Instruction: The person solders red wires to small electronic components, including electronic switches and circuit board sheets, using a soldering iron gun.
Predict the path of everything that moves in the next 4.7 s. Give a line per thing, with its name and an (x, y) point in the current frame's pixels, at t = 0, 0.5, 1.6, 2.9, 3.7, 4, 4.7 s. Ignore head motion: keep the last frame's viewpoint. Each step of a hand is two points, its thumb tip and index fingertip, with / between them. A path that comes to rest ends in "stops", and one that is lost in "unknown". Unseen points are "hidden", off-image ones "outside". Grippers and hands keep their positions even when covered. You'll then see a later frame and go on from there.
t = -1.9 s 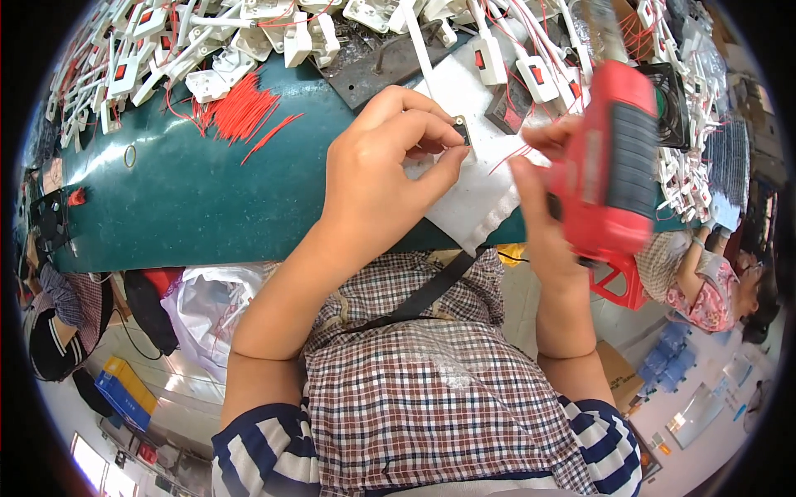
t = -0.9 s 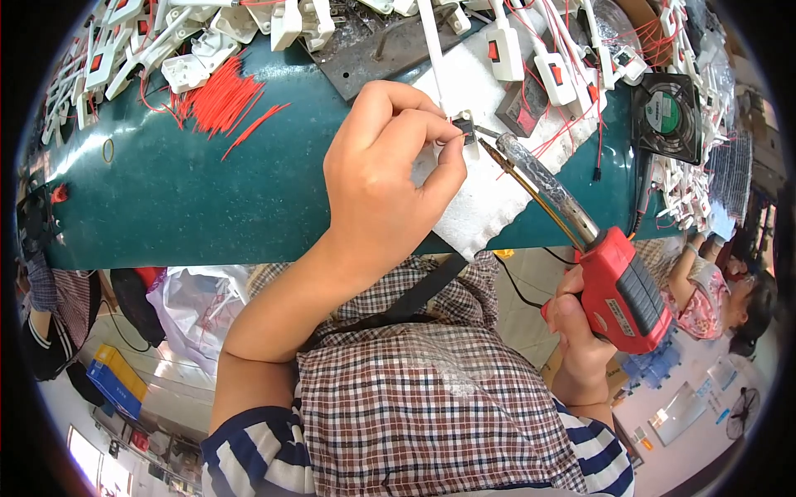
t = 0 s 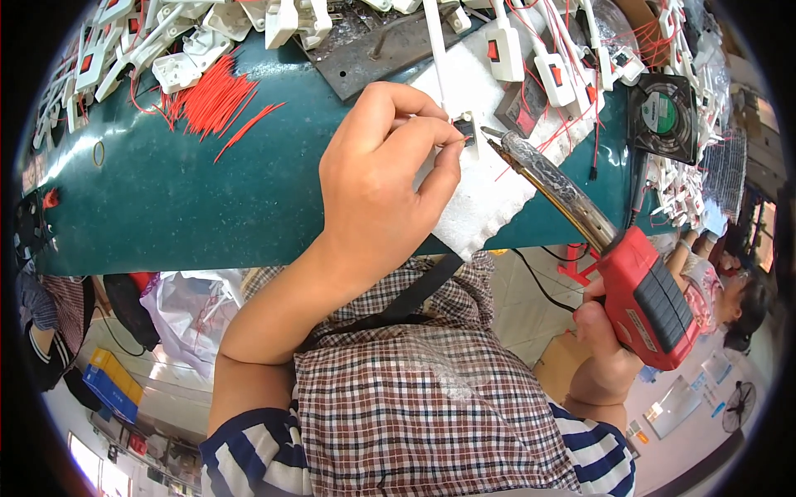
white square base plate: (281, 24) (281, 24) (281, 24) (390, 159) (401, 155) stops
left hand: (448, 147)/(446, 141) (444, 146)/(447, 137) (301, 54)/(286, 42) (393, 186)/(396, 146) (390, 173)/(375, 139) (247, 126)/(234, 124) (261, 109)/(244, 114)
right hand: (578, 307)/(618, 256) (564, 310)/(584, 263) (587, 294)/(595, 282) (582, 298)/(590, 283) (581, 299)/(586, 287) stops

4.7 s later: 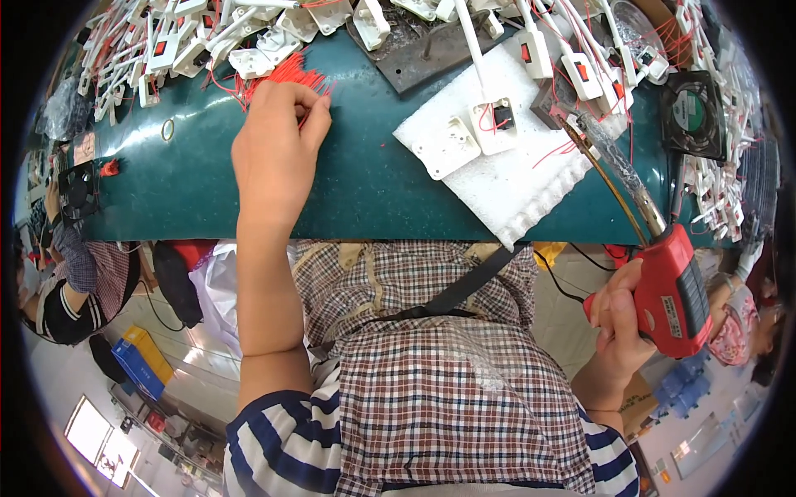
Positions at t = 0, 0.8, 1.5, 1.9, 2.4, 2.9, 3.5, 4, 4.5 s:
red soldering gun: (669, 273) (656, 272) (646, 265) (648, 265) (654, 272) (648, 269) (648, 274) (643, 273) (663, 279)
short red wire: (302, 118) (482, 136) hidden hidden hidden hidden hidden hidden hidden
left hand: (326, 101)/(311, 105) (484, 133)/(484, 130) stops
right hand: (615, 290)/(618, 281) (603, 297)/(617, 269) (597, 289)/(613, 264) (597, 288)/(613, 265) (604, 292)/(621, 270) (597, 291)/(616, 266) (599, 292)/(615, 268) (595, 293)/(612, 270) (608, 294)/(623, 277)

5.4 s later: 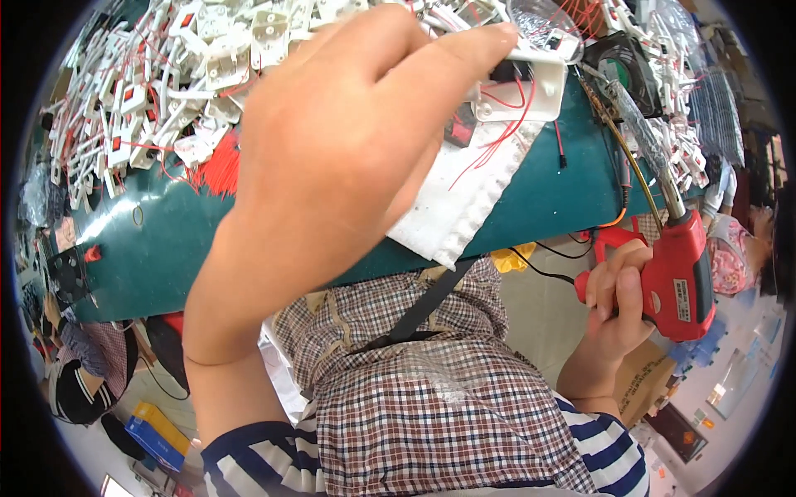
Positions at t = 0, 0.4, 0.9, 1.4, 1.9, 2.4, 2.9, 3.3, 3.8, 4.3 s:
red soldering gun: (679, 261) (648, 223) (592, 178) (589, 159) (585, 170) (579, 156) (567, 163) (547, 174) (560, 304) (534, 302)
white switch housing with stem: (520, 84) (445, 145) (449, 190) (450, 205) (438, 200) (441, 198) (352, 197) (309, 182) (339, 191) (343, 192)
short red wire: (525, 106) (465, 181) (468, 213) (431, 248) (415, 245) (411, 228) (315, 243) (282, 220) (318, 229) (323, 229)
left hand: (421, 100)/(472, 56) (446, 193)/(429, 126) (464, 230)/(438, 150) (449, 243)/(448, 169) (430, 243)/(427, 165) (435, 241)/(429, 167) (403, 216)/(389, 178) (343, 183)/(328, 169) (350, 185)/(337, 173) (353, 188)/(340, 175)
right hand: (624, 268)/(618, 266) (545, 234)/(570, 200) (477, 201)/(513, 164) (460, 202)/(504, 152) (452, 201)/(497, 157) (455, 201)/(498, 151) (443, 213)/(485, 161) (439, 221)/(465, 175) (493, 334)/(499, 308) (489, 330)/(486, 319)

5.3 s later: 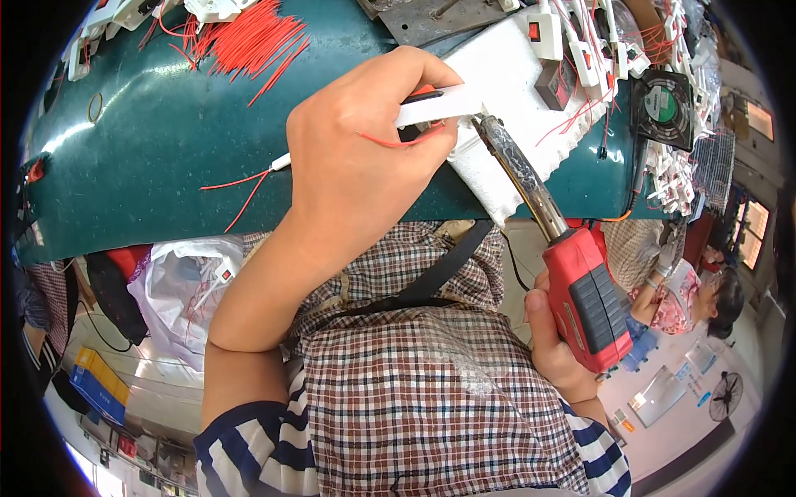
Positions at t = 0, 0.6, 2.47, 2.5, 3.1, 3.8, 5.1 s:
red soldering gun: (578, 276) (585, 283) (621, 144) (634, 141) (577, 130) (612, 283) (603, 274)
white switch housing with stem: (438, 106) (437, 107) (423, 89) (423, 91) (405, 93) (424, 109) (441, 109)
short red wire: (396, 144) (397, 143) (468, 114) (471, 116) (468, 122) hidden hidden
left hand: (442, 109)/(438, 88) (444, 109)/(442, 90) (436, 113)/(444, 67) (428, 106)/(448, 58) (446, 127)/(442, 117) (456, 135)/(450, 140) (460, 141)/(456, 139)
right hand: (521, 302)/(531, 285) (525, 308)/(535, 287) (485, 130)/(530, 97) (496, 130)/(545, 97) (509, 143)/(536, 116) (568, 285)/(583, 271) (573, 282)/(586, 259)

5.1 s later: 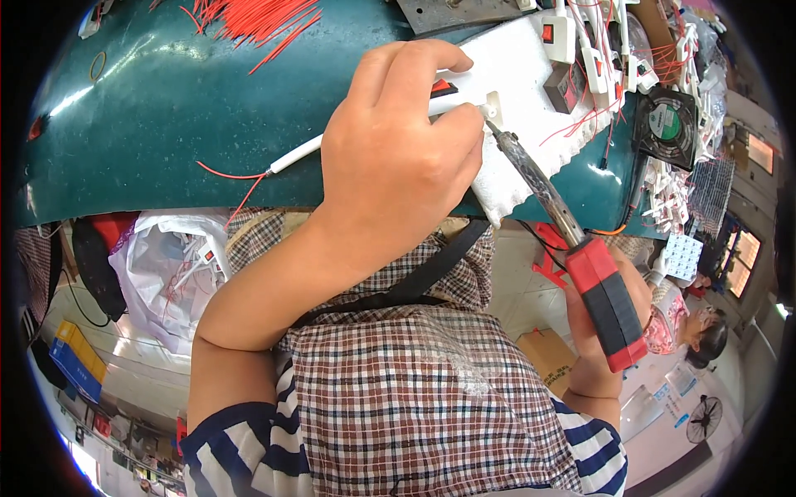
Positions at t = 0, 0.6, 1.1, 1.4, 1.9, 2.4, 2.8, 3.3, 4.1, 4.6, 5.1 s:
red soldering gun: (597, 283) (678, 283) (699, 244) (690, 205) (686, 179) (675, 213) (628, 174) (680, 199) (737, 118) (729, 223) (548, 126)
white switch housing with stem: (448, 97) (445, 93) (407, 25) (164, 227) hidden hidden hidden hidden hidden hidden hidden
white square base plate: (490, 112) (490, 112) (488, 61) (182, 229) hidden hidden hidden hidden hidden hidden hidden
white switch housing with stem: (558, 39) (558, 39) (558, 39) (558, 39) (558, 39) (559, 48) (492, 79) (493, 81) (511, 84) stops
long red wire: hidden hidden hidden hidden hidden (603, 121) (533, 126) (596, 178) hidden hidden hidden
left hand: (463, 132)/(461, 128) (464, 131)/(464, 121) (487, 82)/(466, 4) (190, 271)/(176, 203) (487, 79)/(500, 49) (554, 55)/(558, 24) (488, 93)/(475, 62) (473, 90)/(475, 61) (518, 67)/(527, 54) outside (453, 106)/(469, 90)
right hand: (566, 289)/(581, 267) (628, 271)/(630, 267) (657, 223)/(659, 210) (644, 182)/(656, 166) (623, 157)/(652, 150) (616, 187)/(646, 178) (538, 161)/(608, 146) (606, 143)/(645, 147) (691, 73)/(712, 97) (670, 161)/(701, 172) (506, 135)/(578, 119)

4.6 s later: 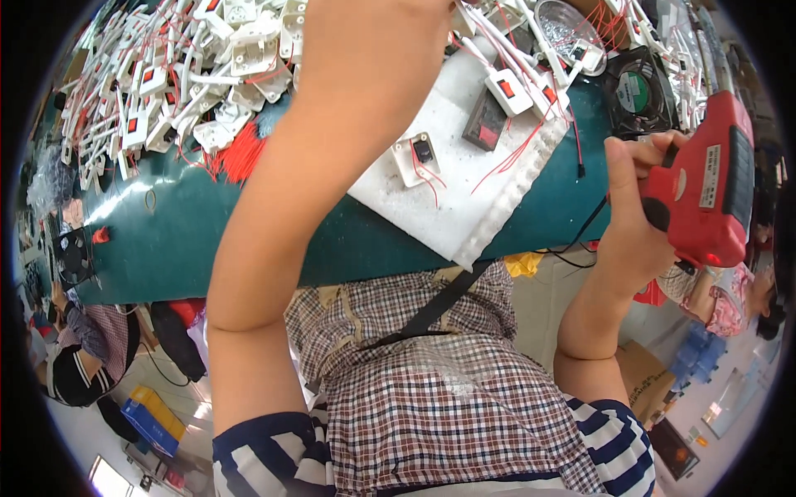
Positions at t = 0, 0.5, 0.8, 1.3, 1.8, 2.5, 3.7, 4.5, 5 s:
red soldering gun: (709, 174) (477, 170) (478, 151) (498, 150) (495, 150) (544, 147) (609, 269) (616, 267) (631, 270)
white square base plate: hidden (394, 201) (398, 181) (400, 203) (402, 184) stops
left hand: (439, 18)/outside (391, 188)/(397, 171) (386, 184)/(379, 177) (392, 206)/(395, 183) (388, 190)/(392, 175) (427, 172)/(422, 158) (417, 163)/(416, 156) (417, 164)/(417, 155) unknown
right hand: (609, 143)/(652, 134) (451, 190)/(495, 153) (452, 180)/(493, 142) (467, 172)/(505, 139) (462, 175)/(502, 138) (459, 187)/(483, 146) (560, 295)/(567, 294) (563, 301)/(575, 284) (569, 296)/(584, 274)

